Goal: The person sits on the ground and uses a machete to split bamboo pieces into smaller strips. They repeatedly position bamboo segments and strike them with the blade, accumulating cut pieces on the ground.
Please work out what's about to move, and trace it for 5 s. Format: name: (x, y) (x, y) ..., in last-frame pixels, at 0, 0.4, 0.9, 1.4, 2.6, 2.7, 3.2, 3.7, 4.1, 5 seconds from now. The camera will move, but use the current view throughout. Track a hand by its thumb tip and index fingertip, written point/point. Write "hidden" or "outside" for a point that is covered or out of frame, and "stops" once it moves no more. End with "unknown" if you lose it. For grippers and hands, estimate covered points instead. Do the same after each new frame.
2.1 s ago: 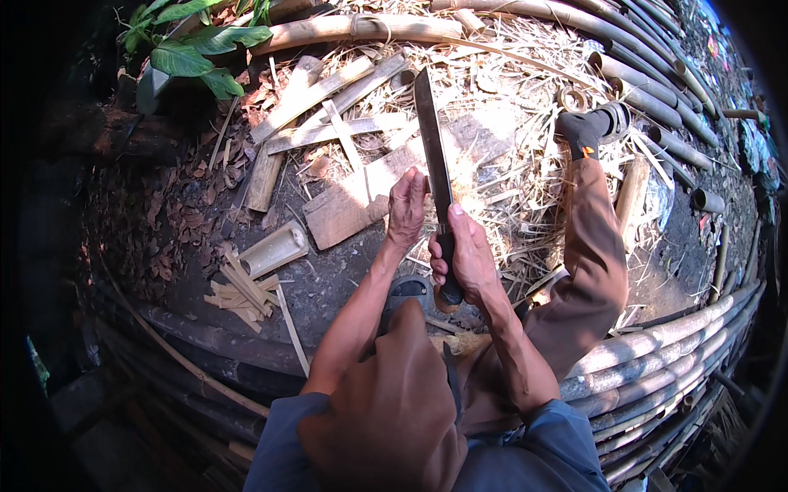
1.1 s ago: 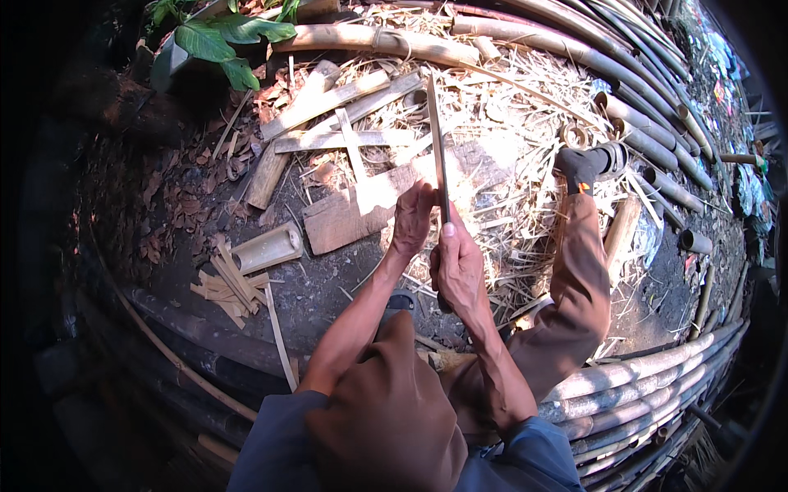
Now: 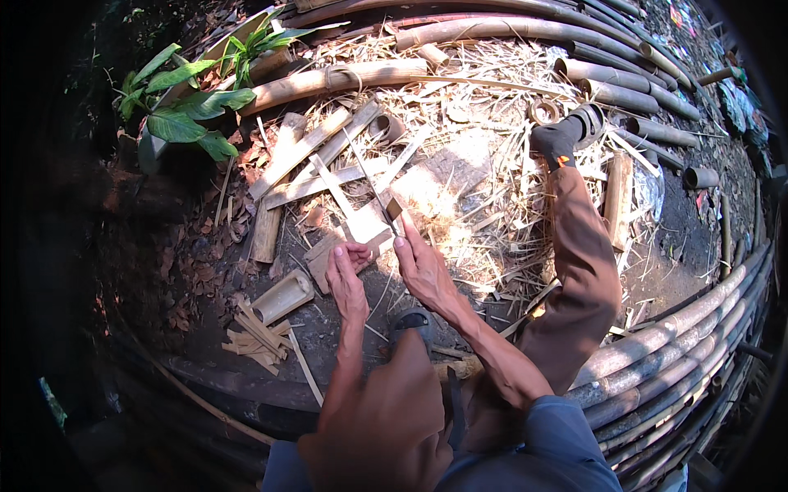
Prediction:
machete with black handle: (379, 200) (374, 222) (361, 241) (392, 237) (371, 252) (409, 247) (405, 247) (406, 252) (410, 249) (469, 236)
flat bamboo strip: (379, 234) (371, 238) (371, 244) (366, 233) (355, 235) (366, 238) (365, 232) (346, 226) (369, 228) hidden
left hand: (330, 253)/(354, 252) (357, 237)/(363, 239) (349, 249)/(359, 253) (343, 231)/(354, 243) (329, 238)/(343, 244) (334, 239)/(346, 245) (340, 236)/(352, 240) (341, 227)/(329, 212) (362, 229)/(355, 218) (330, 213)/(324, 211)
right hand: (399, 249)/(403, 223) (391, 261)/(405, 245) (393, 272)/(401, 272) (403, 276)/(411, 269) (405, 283)/(418, 281) (412, 277)/(424, 277) (415, 279)/(427, 282) (419, 283)/(430, 282) (429, 283)/(438, 286) (474, 267)/(470, 283)

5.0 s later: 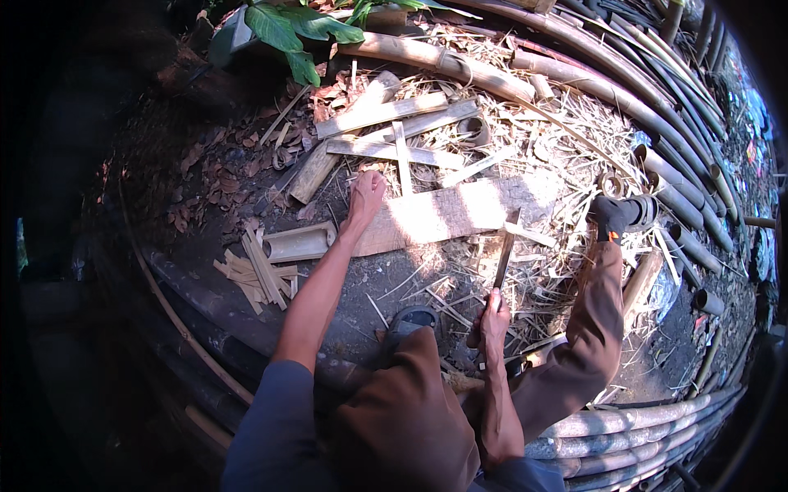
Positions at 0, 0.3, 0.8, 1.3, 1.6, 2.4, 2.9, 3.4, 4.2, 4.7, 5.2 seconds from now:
machete with black handle: (504, 262) (500, 272) (486, 273) (486, 276) (465, 255) (501, 214) (453, 231) (447, 227) (406, 247) (431, 235) (470, 246)
narrow pale bamboo slat: (403, 157) (408, 149) (477, 112) (543, 137) stops
pale bamboo slat: (478, 167) (478, 167) (478, 167) (488, 158) (416, 161) (422, 272) (412, 278) (405, 286) (415, 252) (425, 279) (437, 203)
left hand: (384, 182)/(378, 177) (411, 161)/(398, 164) (462, 116)/(460, 102) (449, 162)/(451, 156) (402, 175)/(405, 181) (401, 297)/(403, 294) (403, 293)/(413, 277) (359, 253)/(398, 255) (410, 283)/(410, 260) (406, 285)/(425, 275) (430, 199)/(446, 188)
right hand: (496, 292)/(485, 304) (485, 306)/(478, 317) (475, 304)/(469, 319) (468, 304)/(470, 311) (454, 303)/(468, 292) (498, 259)/(502, 261) (492, 268)/(493, 271) (454, 280)/(456, 277) (448, 274)/(457, 265) (467, 267)/(466, 266) (456, 287)/(464, 272)

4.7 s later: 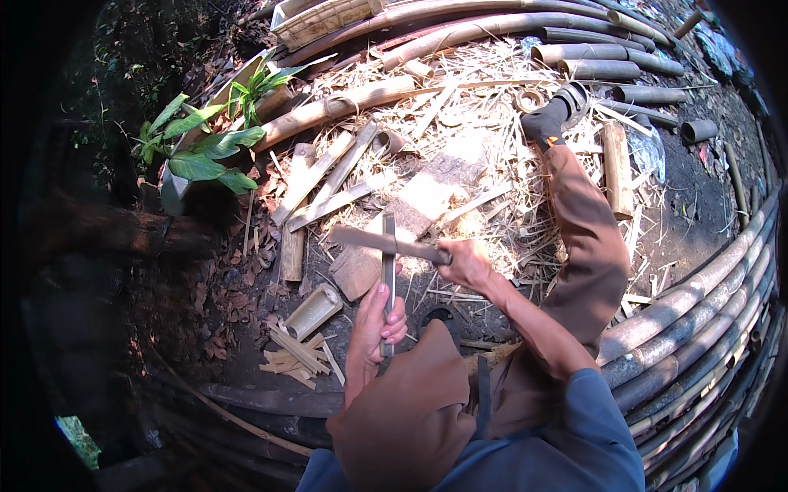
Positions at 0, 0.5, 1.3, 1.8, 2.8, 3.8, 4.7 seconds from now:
machete with black handle: (394, 246) (435, 234) (407, 239) (383, 239) (364, 229) (410, 224) (384, 247)
pale bamboo slat: (388, 280) (357, 219) (375, 225) (382, 224) (388, 221) (381, 213) (385, 278)
left hand: (378, 293)/(395, 279) (358, 220)/(370, 204) (327, 227)/(343, 229) (337, 222)/(357, 232) (352, 220)/(361, 235) (337, 216)/(346, 213) (393, 279)/(395, 264)
right hand: (438, 252)/(440, 252) (443, 273)/(447, 258) (428, 272)/(434, 265) (404, 271)/(414, 265) (394, 262)/(403, 264) (421, 254)/(425, 261) (432, 254)/(444, 245)

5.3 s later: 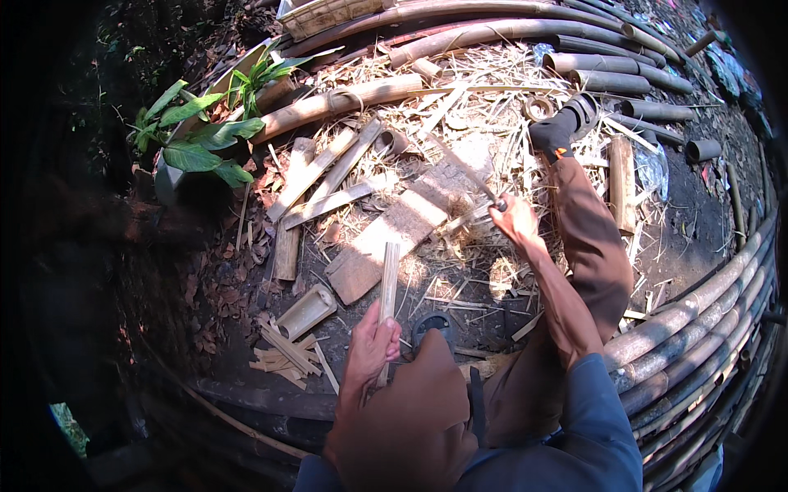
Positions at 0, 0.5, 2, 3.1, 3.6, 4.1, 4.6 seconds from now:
machete with black handle: (470, 173) (450, 218) (405, 209) (402, 203) (397, 210) (393, 203) (393, 196)
pale bamboo slat: (388, 305) (369, 221) (409, 229) (407, 223) (404, 227) (405, 226) (406, 220)
left hand: (396, 313)/(394, 287) (376, 216)/(363, 201) (421, 230)/(412, 220) (423, 225)/(416, 210) (417, 228)/(410, 218) (412, 230)/(407, 217) (413, 224)/(406, 212)
right hand: (494, 206)/(503, 210) (461, 268)/(469, 276) (431, 240)/(418, 255) (427, 236)/(412, 236) (421, 241)/(407, 232) (417, 246)/(409, 228) (418, 245)/(414, 222)

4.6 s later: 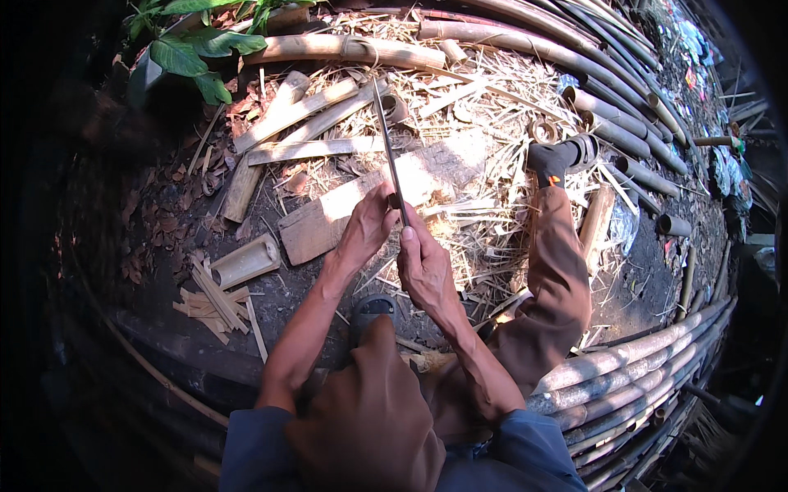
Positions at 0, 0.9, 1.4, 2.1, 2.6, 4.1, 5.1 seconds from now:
machete with black handle: (393, 172) (395, 211) (390, 223) (411, 186) (408, 188) (403, 172) (389, 162)
pale bamboo slat: (393, 200) (373, 199) (355, 199) (390, 202) (399, 205) (402, 197) (390, 191)
left hand: (398, 207)/(396, 192) (350, 187)/(351, 198) (317, 191)/(327, 183) (403, 210)/(394, 203) (409, 210)/(402, 200) (403, 204)/(405, 190) (367, 256)/(354, 232)
right hand: (405, 232)/(404, 206) (403, 244)/(402, 261) (395, 263)/(396, 268) (427, 225)/(405, 228) (424, 224)/(403, 234) (414, 233)/(412, 208) (405, 225)/(400, 202)

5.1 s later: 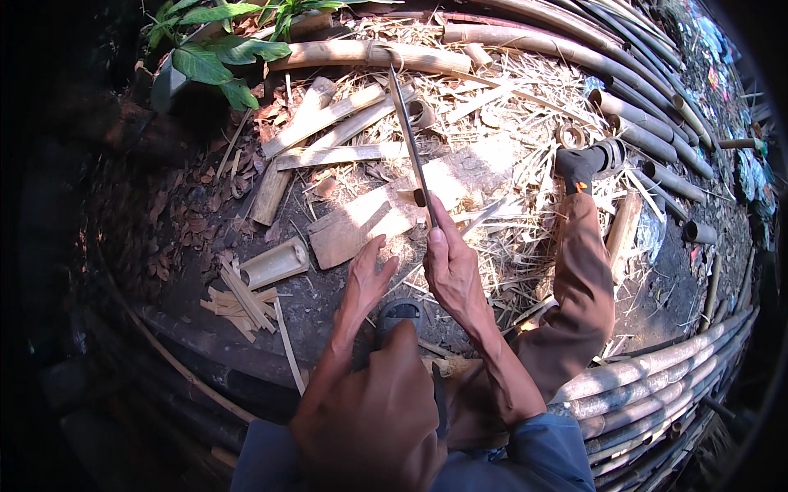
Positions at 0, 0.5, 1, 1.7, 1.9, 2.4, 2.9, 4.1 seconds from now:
machete with black handle: (417, 169) (406, 176) (404, 200) (396, 217) (405, 214) (409, 222) (435, 238) (432, 236)
pale bamboo slat: (419, 198) (408, 207) (389, 231) (391, 209) (399, 213) (388, 209) (415, 152) (345, 169)
left hand: (394, 261)/(382, 237) (391, 256)/(389, 240) (348, 236)/(361, 247) (370, 189)/(374, 197) (380, 198)/(383, 213) (356, 192)/(365, 210) (420, 166)/(417, 161) (371, 165)/(355, 155)
right hand: (433, 233)/(429, 209) (421, 229)/(430, 213) (415, 239)/(428, 222) (401, 259)/(410, 250) (412, 259)/(422, 250) (412, 265)/(419, 255) (437, 286)/(443, 280) (427, 279)/(431, 282)

